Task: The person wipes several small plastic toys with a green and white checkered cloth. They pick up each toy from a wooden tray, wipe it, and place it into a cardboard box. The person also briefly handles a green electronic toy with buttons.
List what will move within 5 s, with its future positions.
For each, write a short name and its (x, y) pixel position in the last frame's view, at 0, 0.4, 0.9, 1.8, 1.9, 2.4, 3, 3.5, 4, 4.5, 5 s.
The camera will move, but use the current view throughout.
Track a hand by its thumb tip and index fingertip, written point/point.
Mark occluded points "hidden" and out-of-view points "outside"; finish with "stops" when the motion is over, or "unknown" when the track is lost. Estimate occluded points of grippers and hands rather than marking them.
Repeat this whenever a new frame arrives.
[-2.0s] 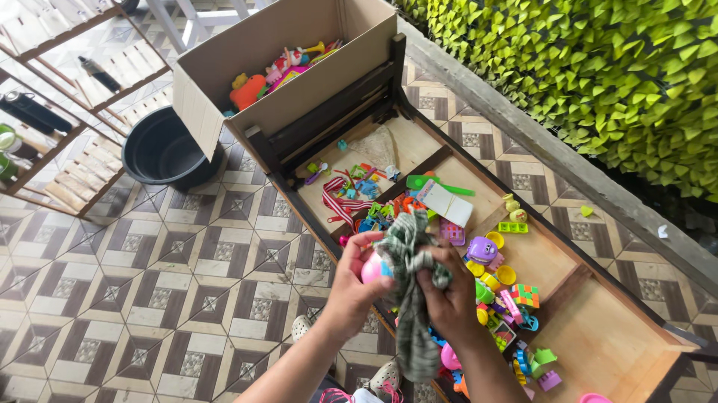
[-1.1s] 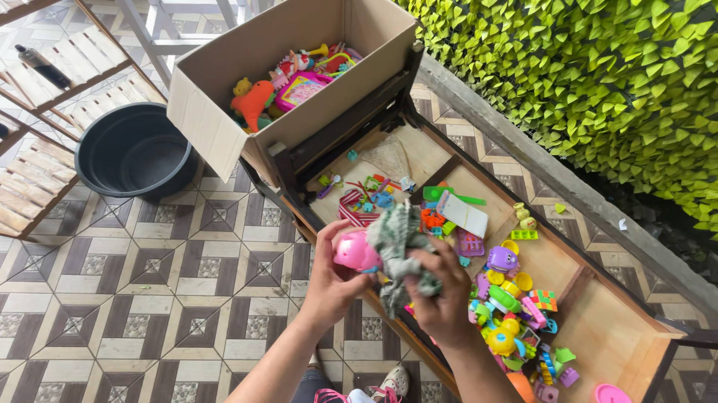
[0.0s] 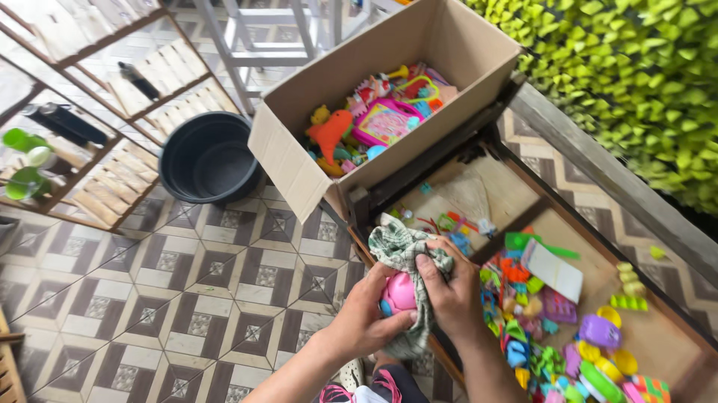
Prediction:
pink and blue plastic pig toy: (399, 294) (440, 227) (463, 199) (396, 127) (401, 129) (377, 116) (374, 106) (363, 89) (370, 98) stops
green and white checkered cloth: (406, 260) (434, 190) (464, 186) (417, 104) (418, 115) (394, 98) (378, 103) (379, 89) (386, 101) (383, 106) (381, 105)
left hand: (411, 312)/(405, 261) (442, 246)/(441, 205) (458, 222)/(466, 179) (402, 137)/(413, 111) (400, 143)/(414, 111) (371, 130)/(388, 99) (370, 117)/(378, 89) (352, 92)/(372, 73) (365, 108)/(378, 85) (366, 107)/(373, 88) (382, 99)/(381, 86)
right hand: (421, 259)/(418, 248) (448, 183)/(438, 181) (475, 168)/(461, 168) (421, 122)/(426, 109) (432, 111)/(430, 107) (400, 85)/(405, 85) (395, 77)/(396, 75) (384, 87)/(393, 78) (394, 100)/(404, 94) (389, 105)/(399, 97) (388, 101)/(397, 96)

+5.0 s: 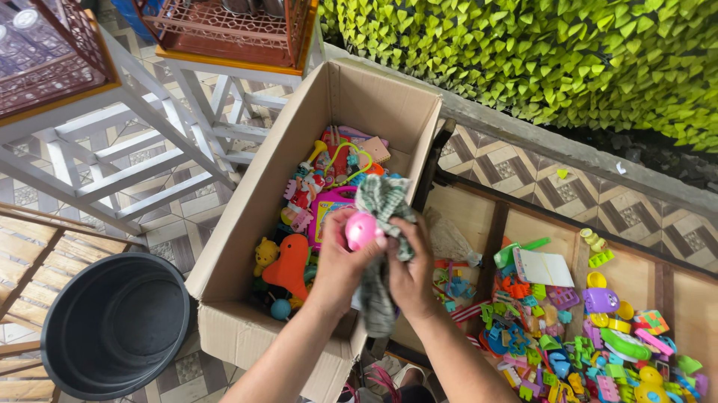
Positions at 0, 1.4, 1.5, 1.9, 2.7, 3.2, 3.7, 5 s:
pink and blue plastic pig toy: (362, 231) hidden hidden hidden hidden hidden hidden (446, 165)
green and white checkered cloth: (383, 241) outside outside outside outside outside outside outside
green Buzz Lightyear electronic button toy: (625, 344) (625, 344) (625, 344) (625, 344) (624, 334) outside outside (599, 361)
left hand: (385, 238)/(363, 212) (672, 385)/(672, 379) (681, 394)/(680, 387) (670, 391)/(659, 370) (623, 338)/(616, 325) outside outside (584, 374)/(572, 330)
right hand: (390, 235)/(392, 221) outside outside outside outside outside outside (632, 374)/(620, 335)

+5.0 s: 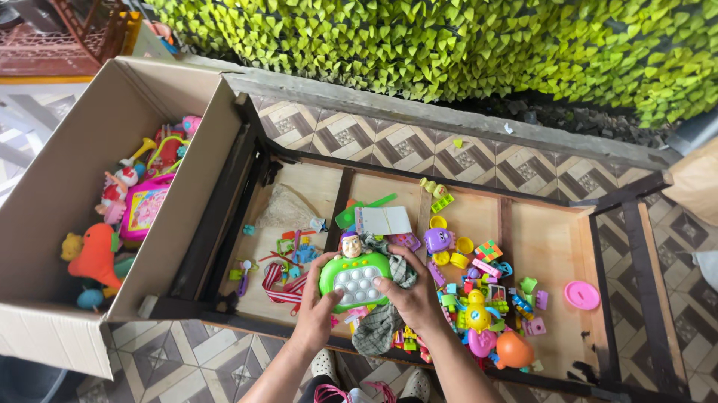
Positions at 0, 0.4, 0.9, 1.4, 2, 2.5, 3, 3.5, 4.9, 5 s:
green and white checkered cloth: (380, 313) (369, 311) (371, 313) (368, 322) (376, 333) (382, 340) (379, 333) (385, 348) (465, 335) (470, 329)
green Buzz Lightyear electronic button toy: (356, 279) (348, 280) (353, 278) (350, 282) (358, 295) (358, 303) (357, 305) (361, 309) (424, 275) (431, 277)
left hand: (341, 294)/(337, 256) (336, 281)/(335, 257) (341, 298)/(340, 251) (349, 290)/(341, 258) (350, 300)/(346, 260) (343, 300)/(345, 267) (350, 309)/(353, 283) (334, 297)/(351, 278) (394, 262)/(406, 251) (404, 265)/(414, 252)
right hand: (377, 283)/(384, 252) (361, 274)/(372, 258) (361, 285)/(376, 252) (354, 291)/(372, 257) (374, 303)/(381, 268) (379, 312)/(386, 279) (370, 304)/(375, 283) (372, 302)/(378, 278) (474, 259)/(444, 255) (477, 256)/(445, 264)

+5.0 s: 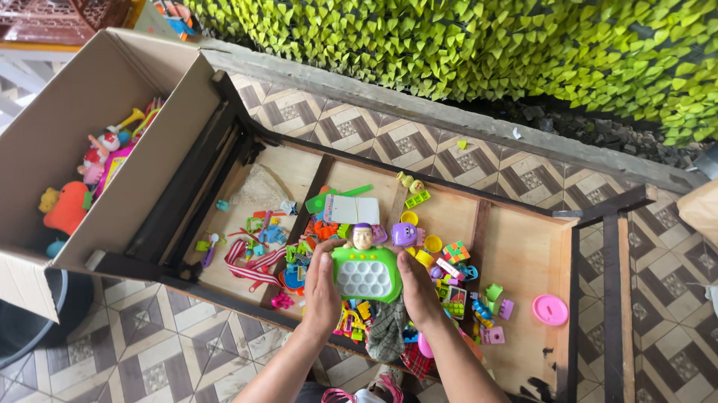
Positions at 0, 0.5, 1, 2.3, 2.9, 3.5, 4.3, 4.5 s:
green and white checkered cloth: (387, 327) (366, 316) (307, 297) (409, 307) (426, 298) (353, 284) (378, 293) (409, 304)
green Buzz Lightyear electronic button toy: (366, 272) (351, 263) (303, 244) (387, 254) (396, 256) (338, 238) (363, 247) (391, 260)
left hand: (326, 254)/(344, 244) (309, 244)/(329, 235) (267, 218)/(292, 210) (364, 261)/(372, 221) (369, 255)/(377, 226) (326, 254)/(328, 209) (338, 239)/(353, 218) (362, 245)/(379, 229)
right hand: (403, 254)/(379, 261) (387, 250)/(367, 246) (336, 238)/(323, 232) (412, 252)/(405, 240) (422, 256)/(420, 236) (349, 235)/(361, 222) (388, 241)/(382, 233) (416, 253)/(407, 244)

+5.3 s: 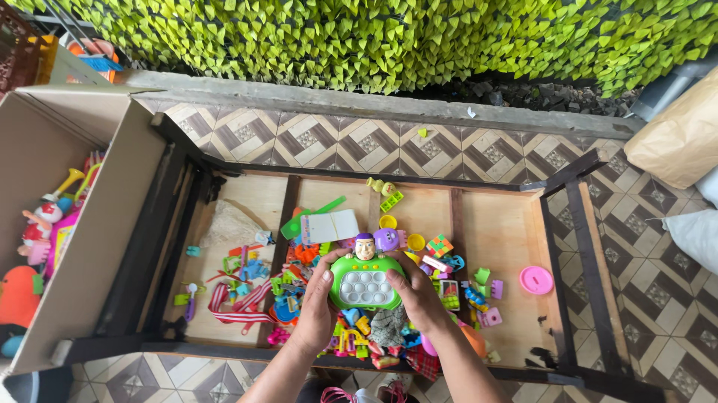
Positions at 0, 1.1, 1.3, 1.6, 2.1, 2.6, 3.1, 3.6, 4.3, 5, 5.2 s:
green and white checkered cloth: (388, 326) (345, 318) (367, 317) (388, 316) (368, 321) (339, 327) (400, 331) (414, 339) (320, 339) (326, 327) (366, 324)
green Buzz Lightyear electronic button toy: (366, 282) (317, 274) (341, 277) (356, 277) (337, 280) (310, 288) (379, 293) (387, 302) (296, 297) (304, 288) (335, 288)
left hand: (329, 269)/(347, 252) (277, 263)/(298, 245) (301, 264)/(311, 243) (320, 272)/(330, 244) (324, 292)/(315, 250) (262, 272)/(283, 248) (338, 283)/(345, 258) (377, 322)/(359, 267) (253, 280)/(266, 254) (291, 286)/(282, 254) (323, 285)/(310, 256)
right hand: (389, 272)/(381, 259) (358, 256)/(341, 253) (374, 253)/(365, 260) (382, 265)/(374, 250) (348, 275)/(353, 259) (350, 263)/(335, 264) (416, 263)/(395, 268) (412, 276)/(395, 274) (330, 272)/(323, 274) (318, 292)/(321, 272) (347, 293)/(347, 272)

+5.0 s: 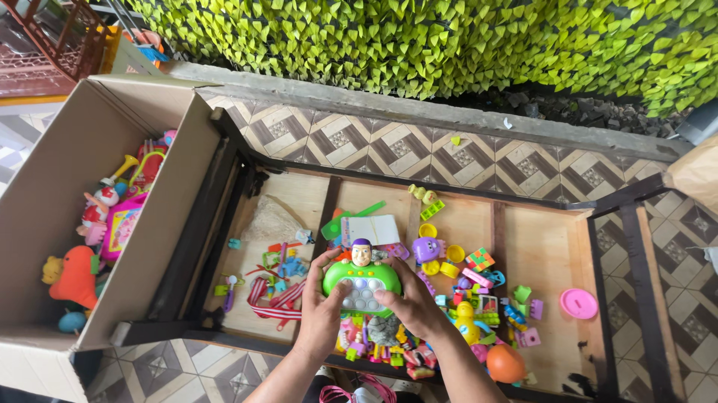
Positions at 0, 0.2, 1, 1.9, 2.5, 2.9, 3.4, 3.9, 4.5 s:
green and white checkered cloth: (383, 328) (423, 329) (421, 343) (338, 336) (426, 347) (473, 347) (440, 345) (350, 335) (354, 334)
green Buzz Lightyear electronic button toy: (361, 288) (392, 290) (378, 295) (313, 284) (395, 298) (433, 304) (408, 298) (329, 288) (330, 290)
left hand: (349, 285)/(340, 252) (381, 286)/(367, 256) (367, 290)/(357, 263) (280, 262)/(299, 246) (373, 304)/(372, 259) (424, 312)/(408, 269) (375, 283)/(379, 263) (304, 292)/(308, 254) (304, 276)/(314, 258)
right hand: (378, 292)/(376, 273) (406, 296)/(404, 275) (398, 302)/(394, 272) (336, 275)/(336, 268) (412, 294)/(407, 277) (455, 282)/(438, 274) (436, 271)/(427, 289) (345, 283)/(343, 271) (354, 275)/(346, 270)

